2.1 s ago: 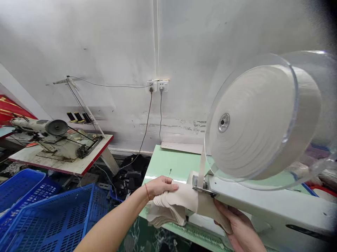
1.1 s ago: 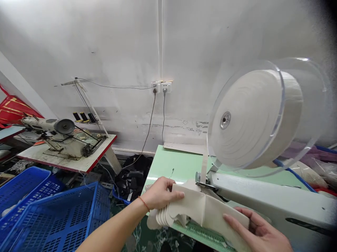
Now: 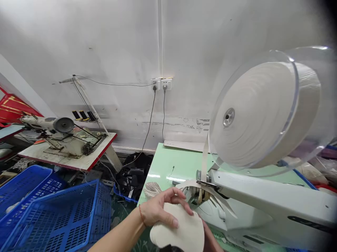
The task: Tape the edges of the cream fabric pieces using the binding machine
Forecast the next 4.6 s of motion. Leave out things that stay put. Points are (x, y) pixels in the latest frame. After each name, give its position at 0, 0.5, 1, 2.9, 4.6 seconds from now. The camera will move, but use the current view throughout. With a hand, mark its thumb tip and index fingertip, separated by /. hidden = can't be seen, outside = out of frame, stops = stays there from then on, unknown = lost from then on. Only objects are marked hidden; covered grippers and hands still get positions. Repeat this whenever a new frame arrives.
stack of cream fabric pieces: (178, 230) (182, 226) (183, 199) stops
left hand: (181, 232)/(185, 200) (179, 226)/(186, 185) (185, 189)/(177, 191) (188, 193)/(178, 193) (187, 189)/(177, 189)

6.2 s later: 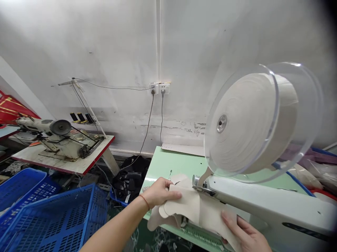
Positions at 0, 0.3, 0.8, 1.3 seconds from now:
stack of cream fabric pieces: (182, 207) (181, 203) (178, 241) (194, 206)
left hand: (185, 197)/(178, 197) (182, 190)/(180, 192) (185, 247)/(186, 234) (184, 193)/(178, 193)
right hand: (221, 211)/(217, 208) (218, 200)/(215, 198) (197, 239)/(190, 232) (220, 211)/(215, 207)

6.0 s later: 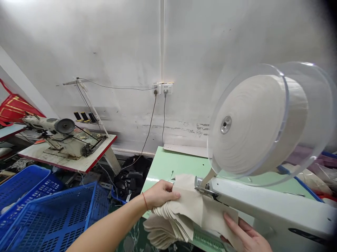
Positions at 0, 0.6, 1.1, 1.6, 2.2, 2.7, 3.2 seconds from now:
stack of cream fabric pieces: (176, 216) (175, 208) (175, 234) (175, 216) (176, 221) (180, 231) (177, 216)
left hand: (184, 195)/(178, 198) (180, 186)/(177, 192) (176, 234)/(181, 198) (184, 196)/(181, 198) (180, 193)/(177, 205) (179, 229)/(184, 191) (186, 196)/(178, 199)
right hand: (222, 209)/(220, 207) (217, 200)/(217, 202) unknown

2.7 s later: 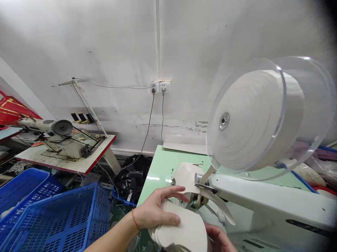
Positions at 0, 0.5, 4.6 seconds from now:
stack of cream fabric pieces: (182, 228) (179, 213) (178, 211)
left hand: (181, 226)/(184, 189) (186, 193)/(178, 197) (185, 192)/(183, 195)

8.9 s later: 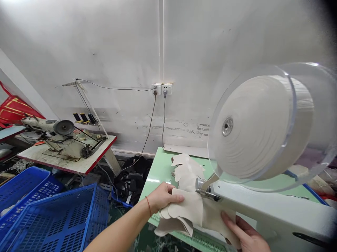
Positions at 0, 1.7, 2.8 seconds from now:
stack of cream fabric pieces: (182, 213) (184, 212) (197, 213)
left hand: (186, 199)/(180, 200) (190, 201)/(182, 199) (191, 207)/(179, 200)
right hand: (224, 211)/(222, 210) (220, 206)/(219, 202) (224, 214)/(222, 211)

